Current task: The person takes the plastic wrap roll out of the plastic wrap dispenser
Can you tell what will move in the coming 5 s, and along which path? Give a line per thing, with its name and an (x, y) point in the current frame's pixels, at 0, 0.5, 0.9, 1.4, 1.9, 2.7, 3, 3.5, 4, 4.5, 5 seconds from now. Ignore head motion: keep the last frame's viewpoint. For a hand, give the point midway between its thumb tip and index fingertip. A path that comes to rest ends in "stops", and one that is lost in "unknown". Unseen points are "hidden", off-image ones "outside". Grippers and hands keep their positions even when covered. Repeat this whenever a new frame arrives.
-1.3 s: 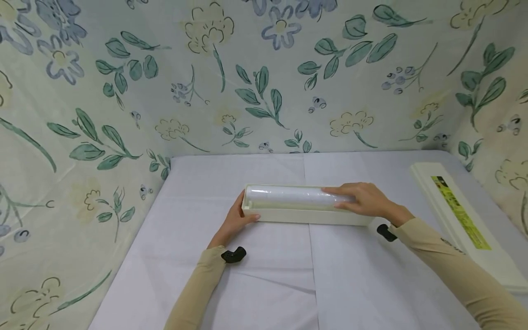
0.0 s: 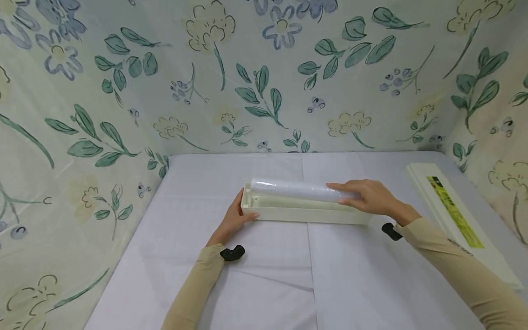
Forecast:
plastic wrap roll: (309, 191) (316, 189) (319, 187) (322, 184) (326, 183) (335, 178) (340, 176) (346, 174) (352, 173) (358, 172) (365, 171)
right hand: (339, 195) (346, 193) (348, 193) (352, 192) (356, 191) (364, 187) (368, 187) (375, 187) (380, 187) (386, 186) (391, 187)

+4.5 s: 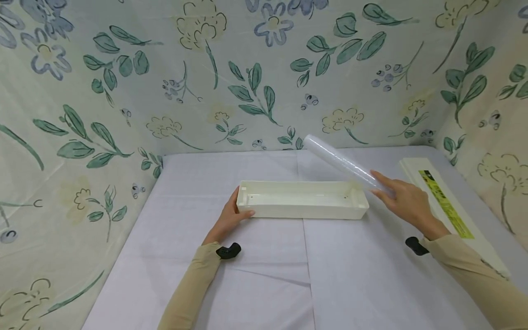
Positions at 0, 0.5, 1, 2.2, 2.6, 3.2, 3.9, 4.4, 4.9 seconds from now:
plastic wrap roll: (351, 168) (359, 167) (364, 166) (376, 176) (380, 177) (386, 181) (394, 183) (401, 185) (406, 185)
right hand: (379, 181) (384, 182) (388, 182) (398, 190) (401, 192) (407, 194) (413, 196) (417, 196) (421, 196)

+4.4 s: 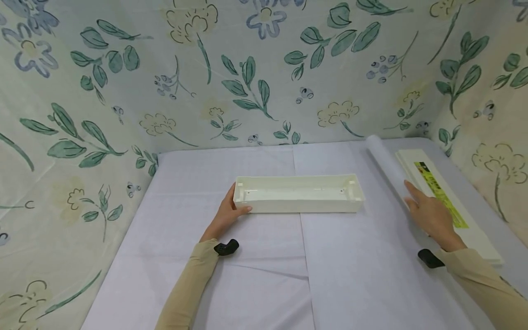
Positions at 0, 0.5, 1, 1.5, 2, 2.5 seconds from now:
plastic wrap roll: (397, 178) (402, 178) (407, 181) stops

